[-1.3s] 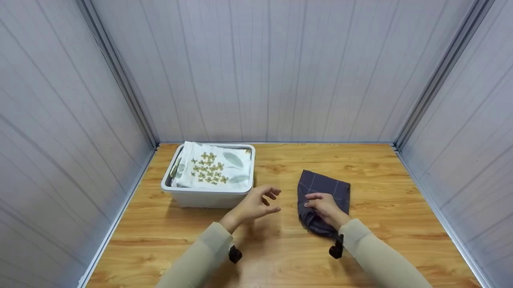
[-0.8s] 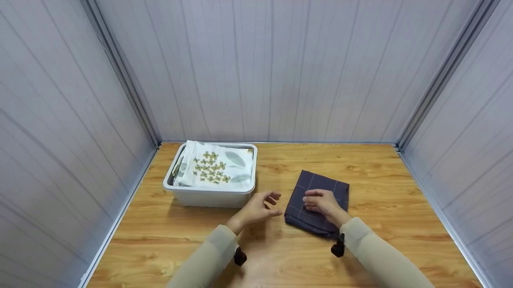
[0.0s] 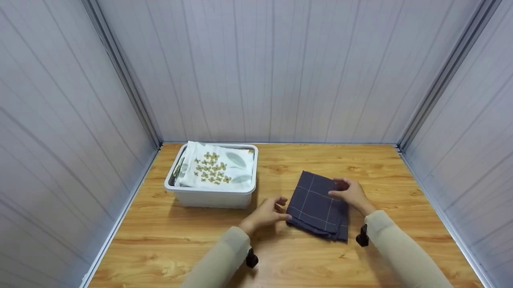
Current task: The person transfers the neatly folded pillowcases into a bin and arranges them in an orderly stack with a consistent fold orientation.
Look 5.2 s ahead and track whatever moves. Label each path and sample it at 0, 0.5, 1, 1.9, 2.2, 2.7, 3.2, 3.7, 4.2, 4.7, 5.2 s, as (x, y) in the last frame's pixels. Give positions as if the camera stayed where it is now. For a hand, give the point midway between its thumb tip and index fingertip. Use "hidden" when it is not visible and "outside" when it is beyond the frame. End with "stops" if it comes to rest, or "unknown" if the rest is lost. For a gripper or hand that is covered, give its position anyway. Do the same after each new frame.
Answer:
folded dark navy checked pillowcase: (319, 205) (319, 205) (319, 206) (318, 210) (315, 210) (307, 211) (300, 213) (302, 211) (310, 203) (316, 192) (317, 183)
left hand: (287, 208) (291, 210) (293, 211) (295, 210) (291, 207) (283, 201) (275, 200) (271, 200) (274, 204) (276, 200) (280, 194)
right hand: (328, 184) (339, 187) (337, 191) (332, 195) (330, 191) (318, 182) (309, 186) (315, 186) (320, 177) (324, 169) (328, 161)

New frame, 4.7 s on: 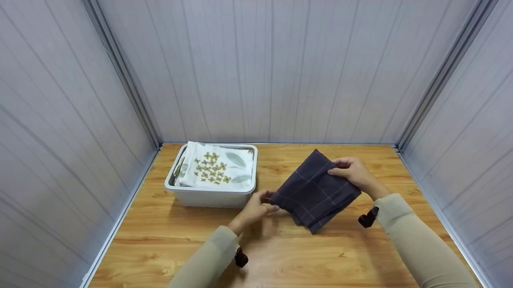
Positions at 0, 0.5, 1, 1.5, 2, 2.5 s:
folded dark navy checked pillowcase: (315, 191) (316, 182) (313, 174) (315, 171) (309, 166) (297, 165)
left hand: (276, 200) (280, 194) (286, 186) (283, 180) (275, 169) (262, 161)
right hand: (323, 168) (327, 161) (327, 154) (337, 148) (337, 148) (326, 152)

